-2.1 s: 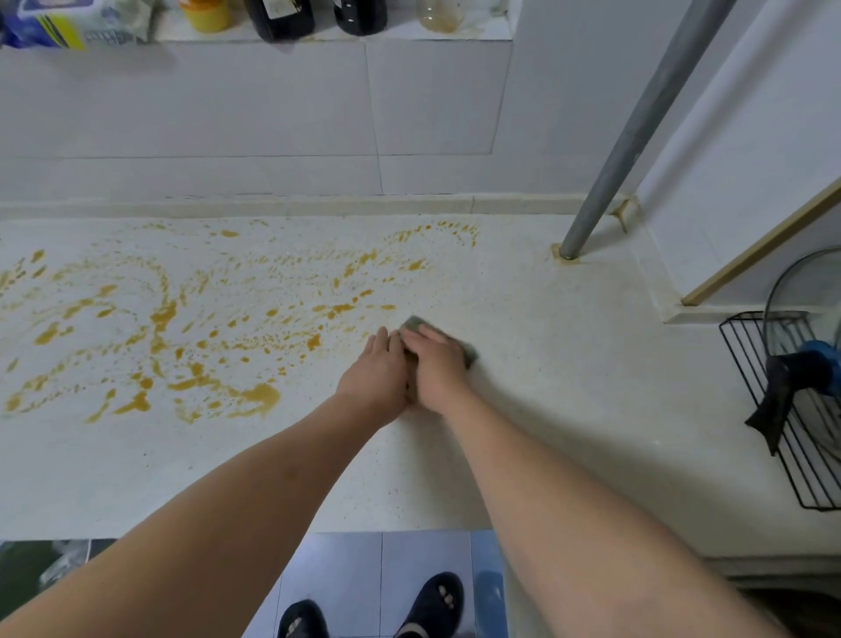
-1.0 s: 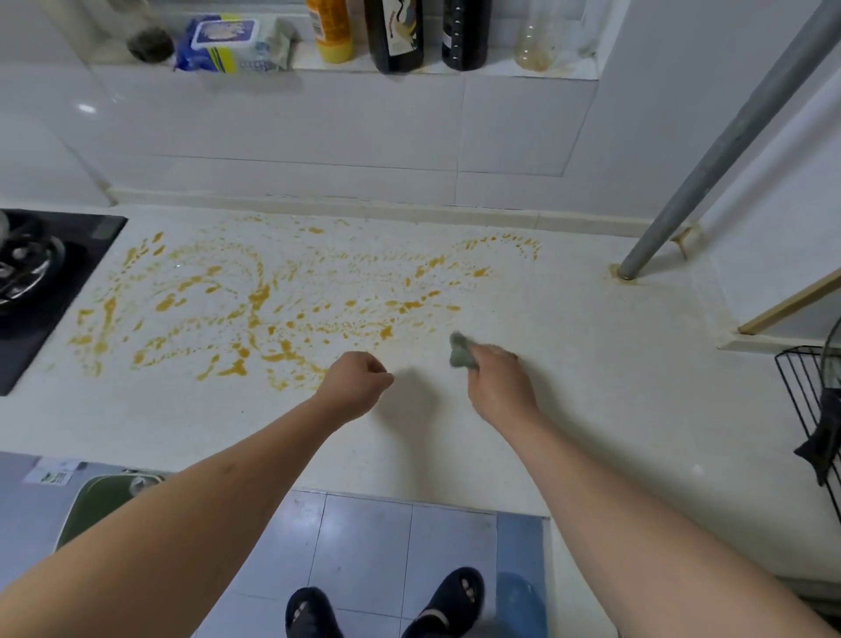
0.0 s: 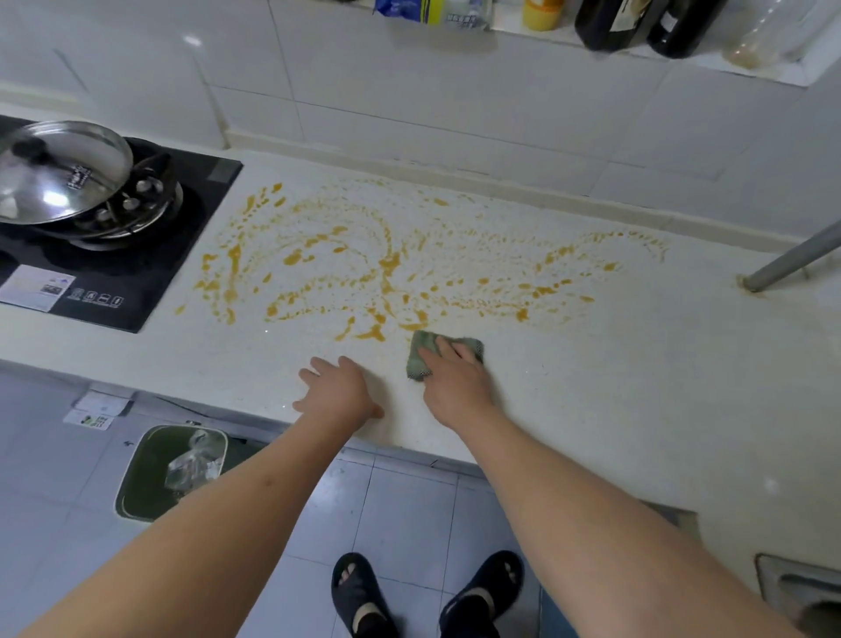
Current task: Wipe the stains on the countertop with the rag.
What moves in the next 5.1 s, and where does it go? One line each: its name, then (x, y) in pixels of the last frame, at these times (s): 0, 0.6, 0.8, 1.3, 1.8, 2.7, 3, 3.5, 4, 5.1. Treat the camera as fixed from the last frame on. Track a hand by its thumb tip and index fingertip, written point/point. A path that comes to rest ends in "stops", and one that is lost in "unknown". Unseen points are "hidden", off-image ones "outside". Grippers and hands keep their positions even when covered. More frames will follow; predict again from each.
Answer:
grey-green rag: (440, 353) (458, 334) (415, 338) (480, 344) (506, 360) (418, 333) (354, 308) (394, 324) (313, 337) (362, 341)
left hand: (382, 414)/(342, 378) (383, 416)/(342, 377) (384, 415)/(341, 376) (384, 416)/(343, 379) (381, 417)/(340, 378) (305, 393)/(251, 346) stops
right hand: (431, 378)/(426, 344) (437, 349)/(445, 317) (399, 365)/(397, 325) (462, 363)/(468, 328) (497, 386)/(494, 349) (412, 332)/(424, 324) (355, 310)/(361, 289) (370, 334)/(388, 317) (312, 353)/(301, 333) (379, 321)/(370, 314)

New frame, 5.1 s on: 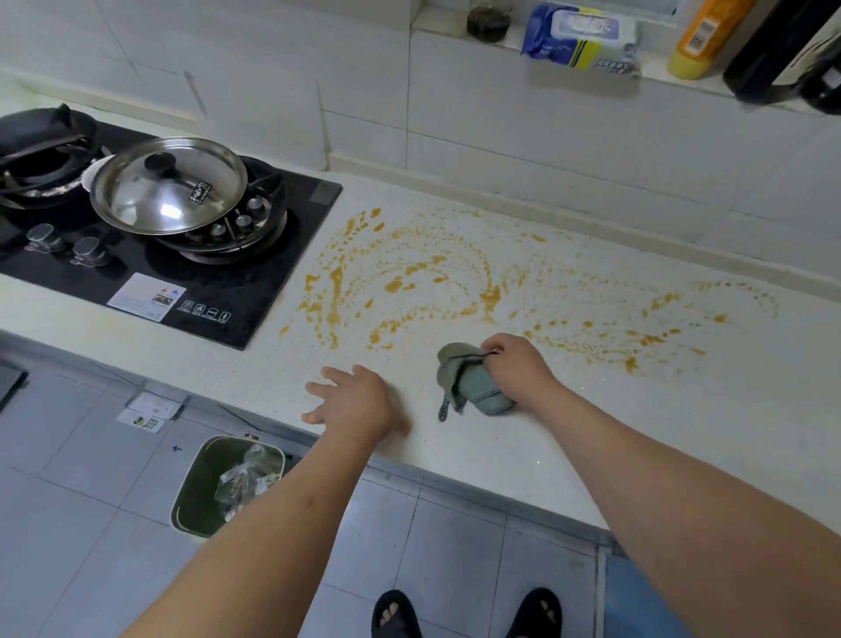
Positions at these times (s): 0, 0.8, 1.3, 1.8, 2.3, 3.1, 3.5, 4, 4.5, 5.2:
grey-green rag: (470, 379) (450, 339) (463, 347) (416, 310) (411, 346) (293, 311) (317, 362) (342, 318) (352, 333) (422, 288)
left hand: (403, 428)/(352, 371) (403, 426)/(353, 372) (412, 430)/(358, 382) (409, 430)/(352, 379) (278, 391)/(251, 373) (283, 392)/(221, 360) (282, 389)/(229, 367) (285, 390)/(229, 366) (266, 387)/(246, 368) (306, 366)/(298, 338)
right hand: (492, 359)/(478, 350) (450, 353)/(449, 338) (474, 365)/(467, 347) (419, 328)/(421, 309) (414, 375)/(413, 347) (289, 332)/(283, 312) (338, 369)/(301, 380) (341, 331)/(341, 320) (363, 342)/(354, 333) (426, 299)/(427, 290)

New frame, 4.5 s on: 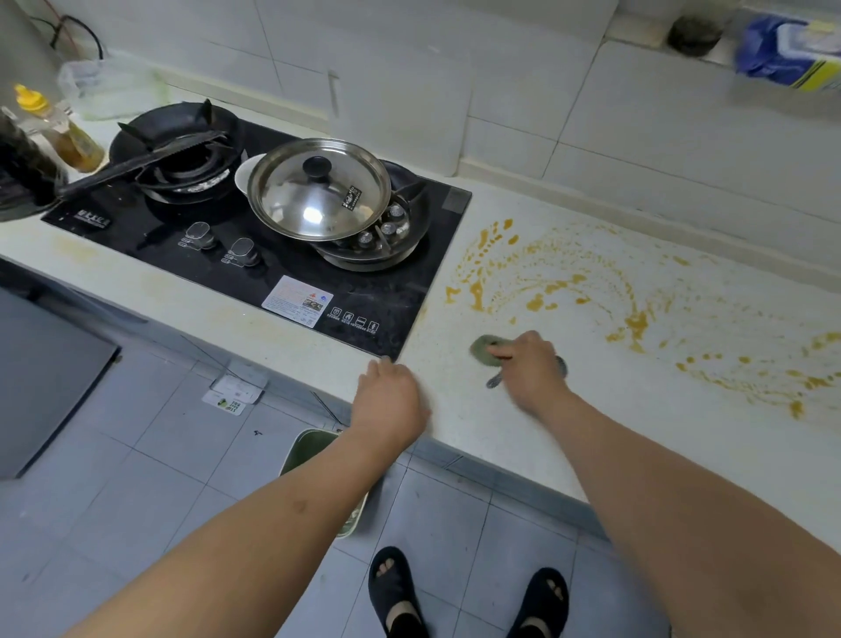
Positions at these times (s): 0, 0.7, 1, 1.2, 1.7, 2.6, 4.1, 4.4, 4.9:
grey-green rag: (497, 351) (564, 308) (514, 286) (478, 277) (464, 310) (466, 300) (696, 441) (814, 488) outside
left hand: (423, 404)/(399, 381) (457, 384)/(446, 354) (459, 389)/(448, 357) (458, 388)/(447, 356) (462, 385)/(444, 360) (460, 392)/(436, 349) (618, 469)/(627, 402) (748, 534)/(750, 455) (822, 577)/(838, 519)
right hand: (510, 362)/(498, 352) (572, 321)/(566, 310) (524, 296)/(513, 281) (489, 287)/(477, 274) (472, 314)/(454, 317) (478, 319)/(452, 298) (688, 458)/(684, 424) (810, 506)/(801, 468) outside

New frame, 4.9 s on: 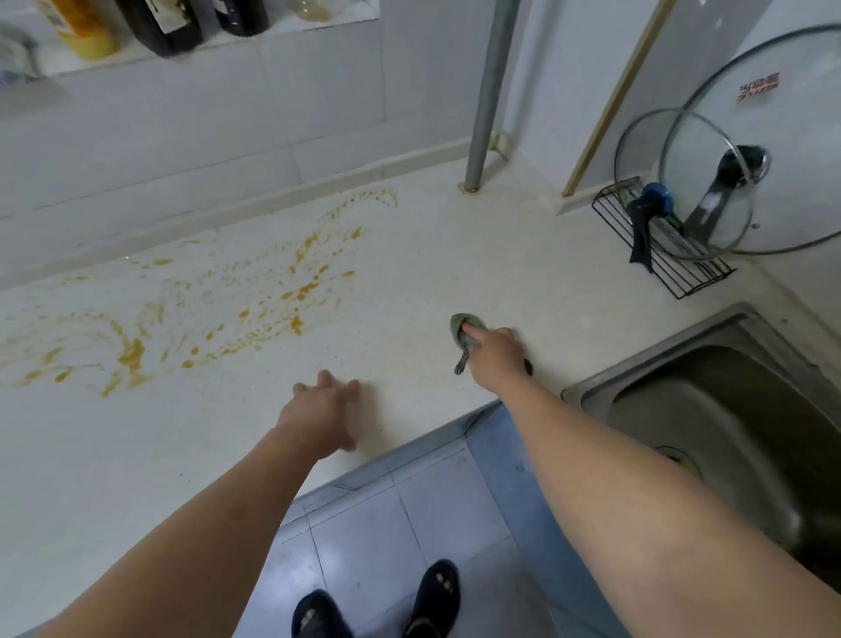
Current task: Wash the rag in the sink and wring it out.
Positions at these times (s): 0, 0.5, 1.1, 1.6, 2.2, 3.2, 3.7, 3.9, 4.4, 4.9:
grey-green rag: (470, 334) (556, 353) outside outside outside outside outside outside outside outside
left hand: (351, 446)/(356, 386) (501, 350)/(498, 329) outside outside outside outside outside outside outside outside
right hand: (475, 348)/(461, 327) (582, 348)/(564, 319) outside outside outside outside outside outside outside outside

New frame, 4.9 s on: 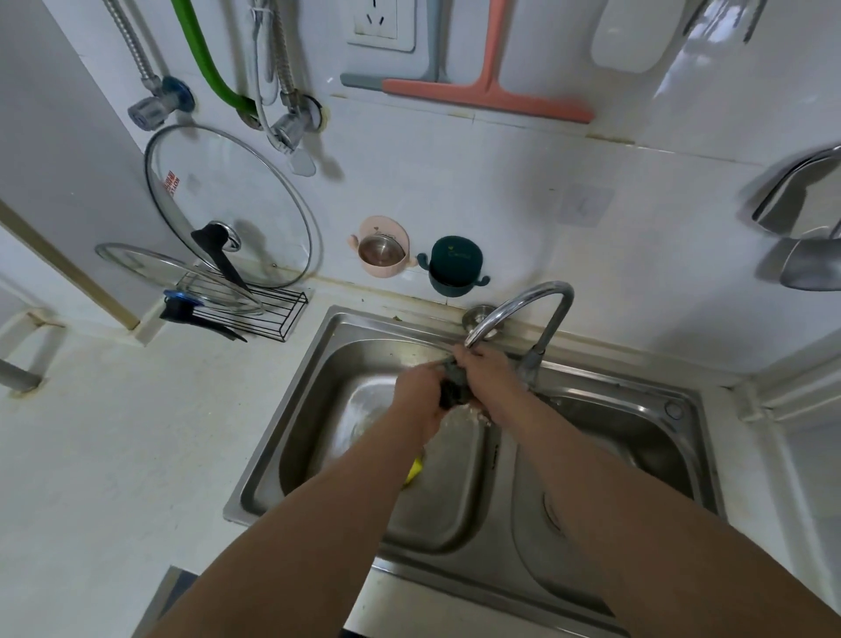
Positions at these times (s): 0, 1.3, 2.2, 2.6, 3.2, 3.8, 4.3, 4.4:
grey-green rag: (453, 384) (466, 386) (462, 371) (462, 373) (471, 390) (460, 391) (457, 382) (458, 390)
left hand: (449, 376)/(455, 368) (455, 362)/(465, 367) (455, 333)/(480, 360) (455, 370)/(462, 355) (461, 356)/(475, 364) (466, 386)/(472, 378) (451, 391)/(462, 373) (453, 403)/(457, 390)
right hand: (456, 352)/(451, 359) (465, 374)/(449, 372) (475, 352)/(460, 350) (473, 357)/(475, 350) (485, 365)/(474, 373) (485, 383)/(476, 364) (521, 385)/(518, 392) (474, 362)/(467, 372)

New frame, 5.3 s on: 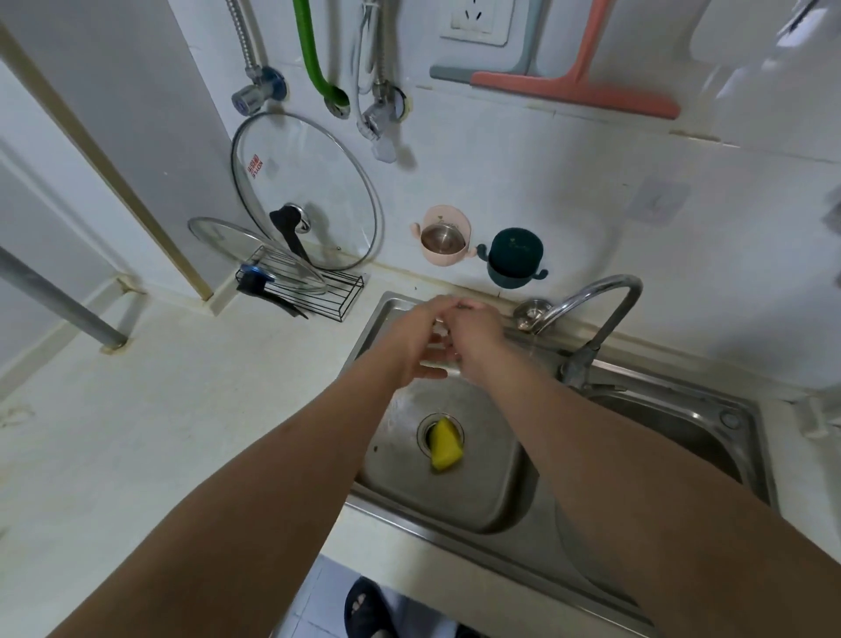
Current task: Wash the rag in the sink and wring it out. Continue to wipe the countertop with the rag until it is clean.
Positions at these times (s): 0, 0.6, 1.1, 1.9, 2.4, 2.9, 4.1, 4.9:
grey-green rag: hidden hidden hidden (426, 351) (358, 365) (208, 420) outside (13, 597)
left hand: (463, 304)/(459, 325) (459, 273)/(440, 295) (420, 296)/(421, 319) (405, 357)/(405, 336) (313, 358)/(327, 348) (122, 396)/(133, 401) outside outside
right hand: (438, 308)/(434, 305) (399, 293)/(415, 311) (399, 300)/(390, 317) (405, 339)/(411, 339) (425, 338)/(416, 343) (179, 361)/(179, 365) outside (26, 625)/(6, 607)

